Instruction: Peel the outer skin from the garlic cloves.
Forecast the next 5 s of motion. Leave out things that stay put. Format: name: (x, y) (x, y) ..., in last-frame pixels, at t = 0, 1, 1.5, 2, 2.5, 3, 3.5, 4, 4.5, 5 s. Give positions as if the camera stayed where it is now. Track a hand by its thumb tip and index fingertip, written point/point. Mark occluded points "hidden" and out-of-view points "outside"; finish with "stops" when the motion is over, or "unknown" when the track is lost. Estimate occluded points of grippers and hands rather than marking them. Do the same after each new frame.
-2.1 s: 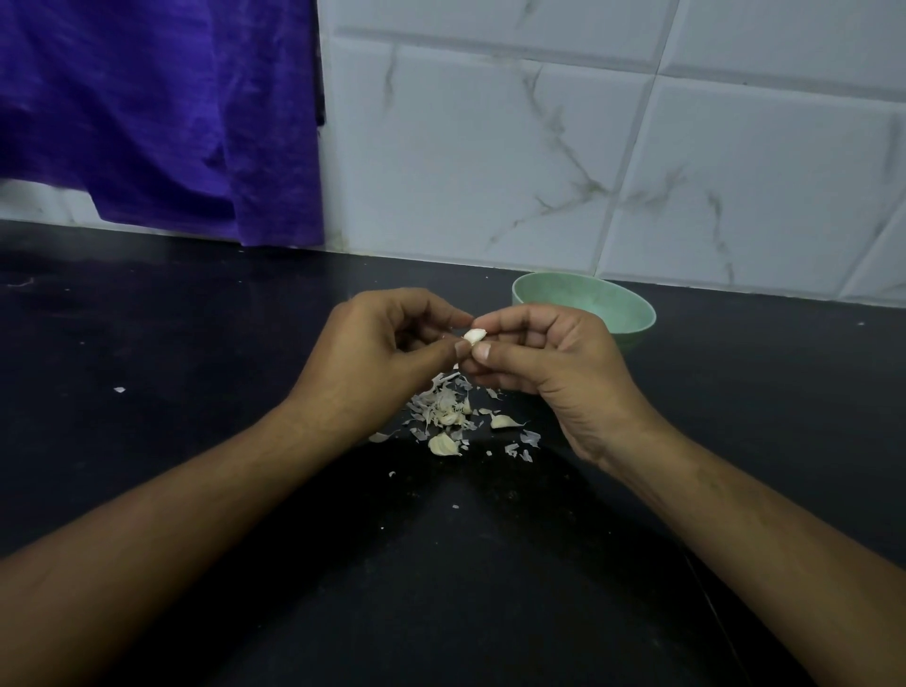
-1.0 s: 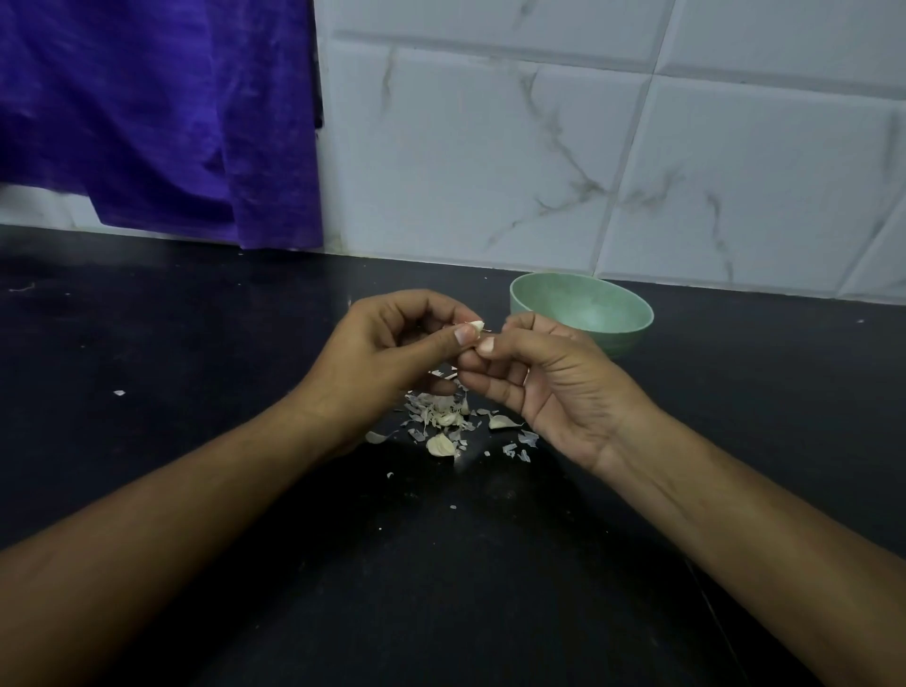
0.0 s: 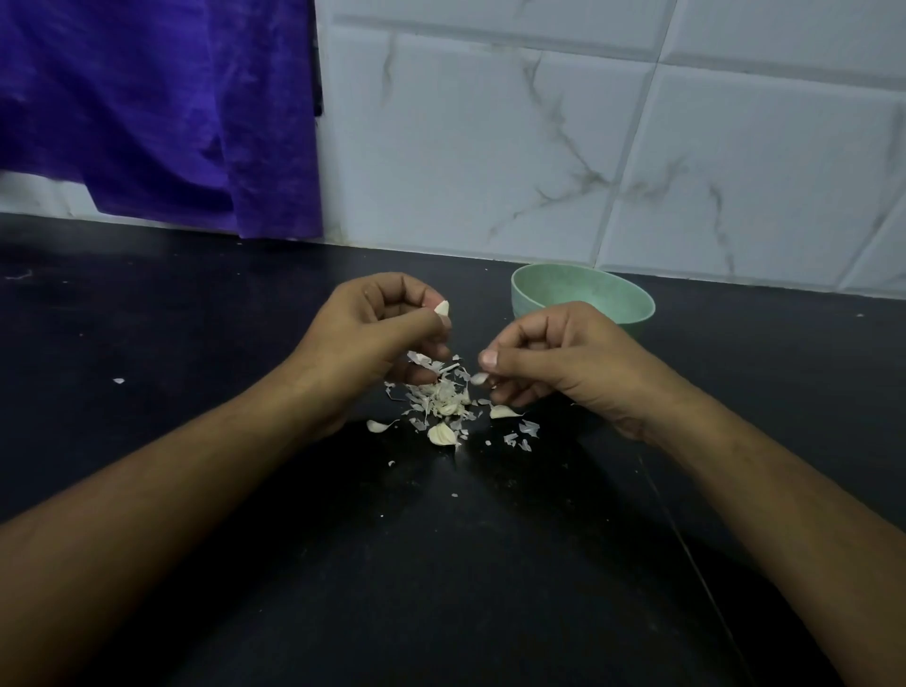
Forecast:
small garlic clove: (442, 309) (465, 347) (475, 321) (467, 342) (460, 344) (463, 342) (465, 343) (469, 331) (514, 298) (492, 315)
left hand: (442, 325)/(444, 320) (454, 349)/(456, 324) (439, 344)/(453, 341) (468, 341)/(463, 345) (443, 346)/(448, 358) (454, 337)/(451, 354) (455, 339)/(452, 360) (457, 330)/(452, 350) (443, 327)/(444, 346) (439, 339)/(439, 332)
right hand: (486, 362)/(488, 371) (466, 358)/(464, 345) (479, 336)/(481, 317) (475, 348)/(474, 337) (468, 349)/(468, 338) (466, 352)/(464, 335) (465, 354)/(461, 336) (467, 338)/(468, 325) (514, 307)/(507, 287) (495, 328)/(490, 307)

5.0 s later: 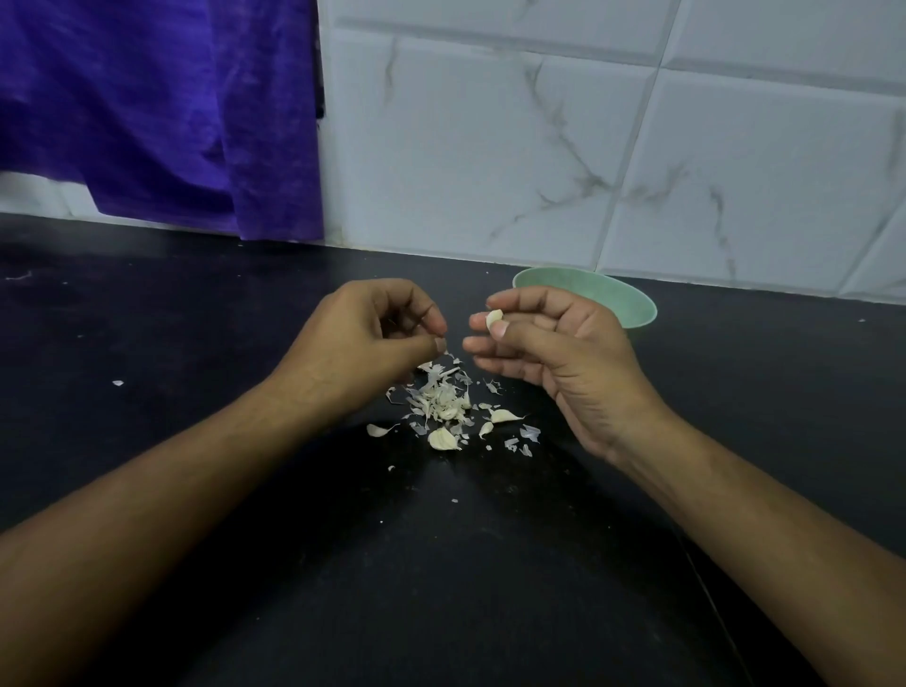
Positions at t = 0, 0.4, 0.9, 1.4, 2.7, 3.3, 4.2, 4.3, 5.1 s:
small garlic clove: (494, 319) (471, 337) (465, 340) (463, 334) hidden hidden hidden hidden hidden
slender pointed garlic clove: (504, 416) (504, 416) (504, 416) (504, 416) (504, 416) (504, 416) (501, 414) (501, 392) (475, 342)
left hand: (440, 343)/(440, 335) (472, 330)/(461, 338) (459, 334)/(456, 344) (449, 333)/(449, 346) (431, 341)/(442, 340) (449, 345)/(455, 348) (443, 336)/(457, 343) (450, 341)/(460, 350) (463, 345)/(462, 355)
right hand: (497, 332)/(491, 310) (473, 346)/(472, 330) (469, 352)/(468, 336) (465, 346)/(460, 328) (525, 299)/(530, 287) (613, 258)/(607, 249) (500, 420)/(498, 414) (499, 401)/(502, 392) (483, 351)/(480, 342)

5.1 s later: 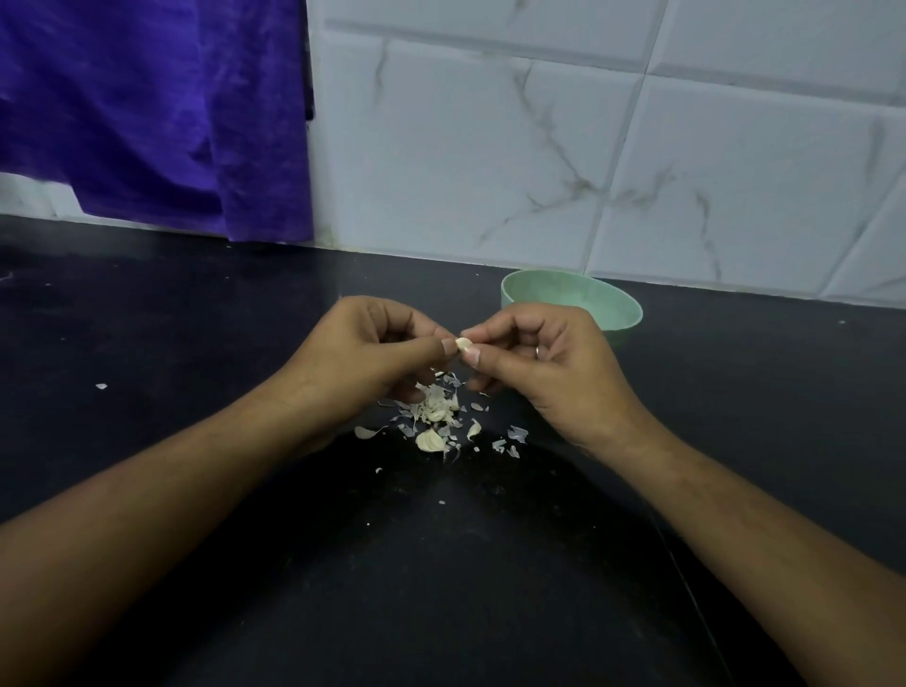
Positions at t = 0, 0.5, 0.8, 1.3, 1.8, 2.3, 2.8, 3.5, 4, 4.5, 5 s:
slender pointed garlic clove: (463, 344) (449, 343) (446, 337) (462, 321) (461, 343) (452, 355) (462, 339) (460, 335) (455, 334) (462, 323) (460, 335)
left hand: (451, 347)/(450, 357) (436, 351)/(443, 359) (438, 347)/(441, 357) (447, 330)/(448, 340) (453, 337)/(449, 346) (450, 360)/(435, 369) (452, 335)/(452, 343) (445, 336)/(442, 354) (444, 336)/(441, 353) (442, 308)/(444, 340) (451, 343)/(455, 347)
right hand: (470, 353)/(468, 344) (460, 352)/(455, 339) (455, 346)/(450, 332) (469, 332)/(454, 317) (468, 346)/(460, 340) (463, 357)/(451, 358) (474, 342)/(470, 333) (469, 337)/(473, 329) (460, 352)/(458, 335) (471, 335)/(464, 322) (459, 351)/(468, 332)

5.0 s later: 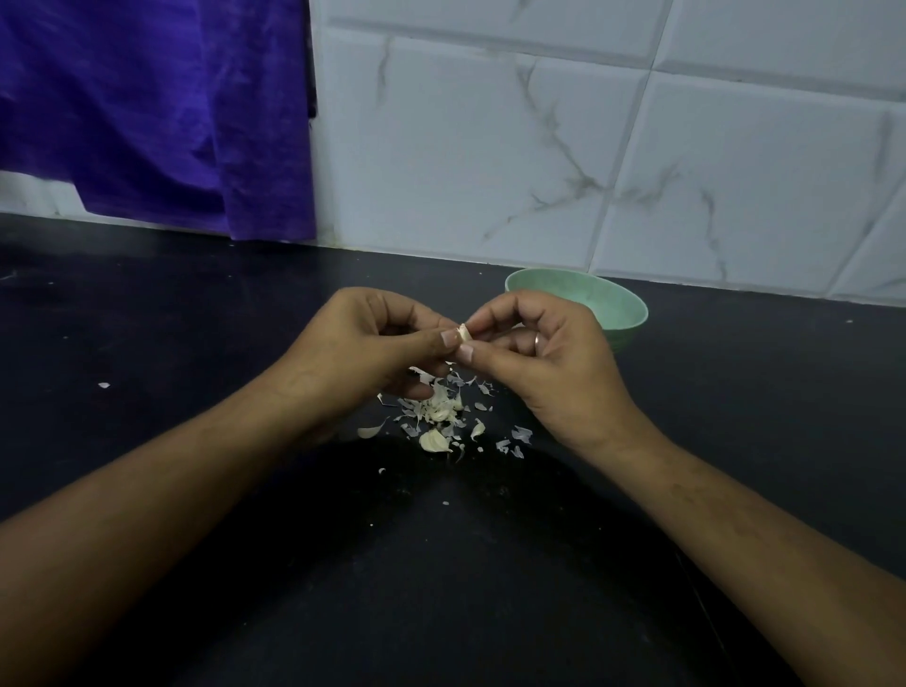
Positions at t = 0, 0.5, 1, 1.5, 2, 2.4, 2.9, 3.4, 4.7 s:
slender pointed garlic clove: (464, 334) (459, 342) (463, 334) (463, 342) (457, 345) (463, 336) (487, 309) (479, 320) (465, 337)
left hand: (454, 343)/(459, 347) (453, 346)/(451, 352) (444, 327)/(447, 344) (450, 335)/(451, 347) (449, 339)/(447, 354) (460, 336)/(453, 354) (430, 323)/(434, 343) (440, 345)/(419, 342) (450, 342)/(449, 352)
right hand: (463, 350)/(471, 331) (454, 358)/(462, 338) (460, 352)/(459, 322) (456, 354)/(463, 335) (454, 360)/(459, 340) (457, 352)/(464, 330) (488, 326)/(489, 306) (485, 330)/(479, 307) (469, 349)/(468, 330)

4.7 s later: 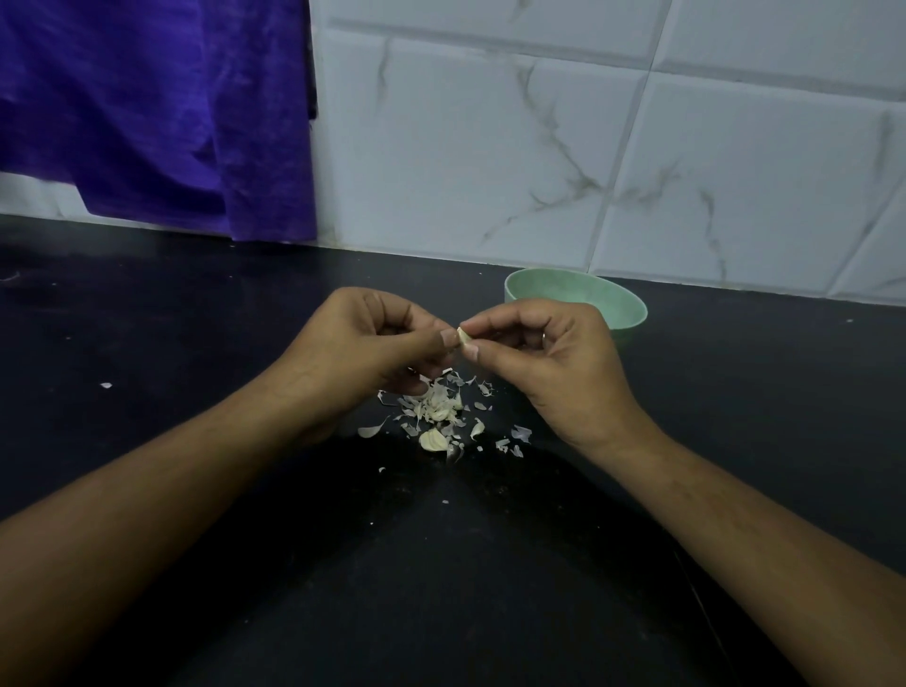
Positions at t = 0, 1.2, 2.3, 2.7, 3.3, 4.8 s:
slender pointed garlic clove: (464, 337) (461, 332) (477, 311) (465, 325) (461, 334) (467, 324)
left hand: (449, 342)/(449, 351) (443, 318)/(445, 346) (452, 345)/(446, 362) (457, 331)/(443, 349) (454, 336)/(452, 351) (454, 343)/(445, 335)
right hand: (469, 348)/(468, 330) (467, 344)/(461, 326) (479, 324)/(479, 309) (469, 337)/(470, 325) (466, 342)/(467, 331) (478, 335)/(475, 320)

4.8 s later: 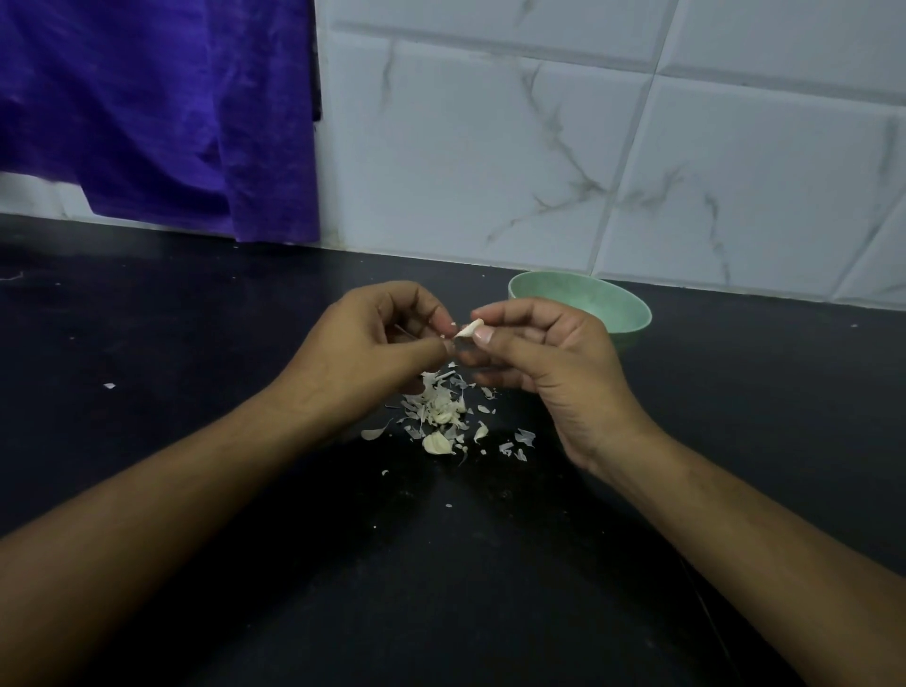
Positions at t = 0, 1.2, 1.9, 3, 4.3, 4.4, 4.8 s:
slender pointed garlic clove: (471, 327) (465, 341) (463, 340) (462, 332) (492, 324) (492, 325) (483, 331)
left hand: (458, 346)/(449, 338) (456, 338)/(460, 352) (462, 338)/(452, 351) (460, 336)/(453, 354) (436, 347)/(427, 330) (435, 343)/(432, 335) (444, 334)/(452, 330)
right hand: (482, 338)/(480, 323) (471, 347)/(467, 329) (469, 350)/(459, 333) (468, 344)/(457, 337) (498, 326)/(491, 312) (499, 328)/(490, 313) (489, 335)/(477, 318)

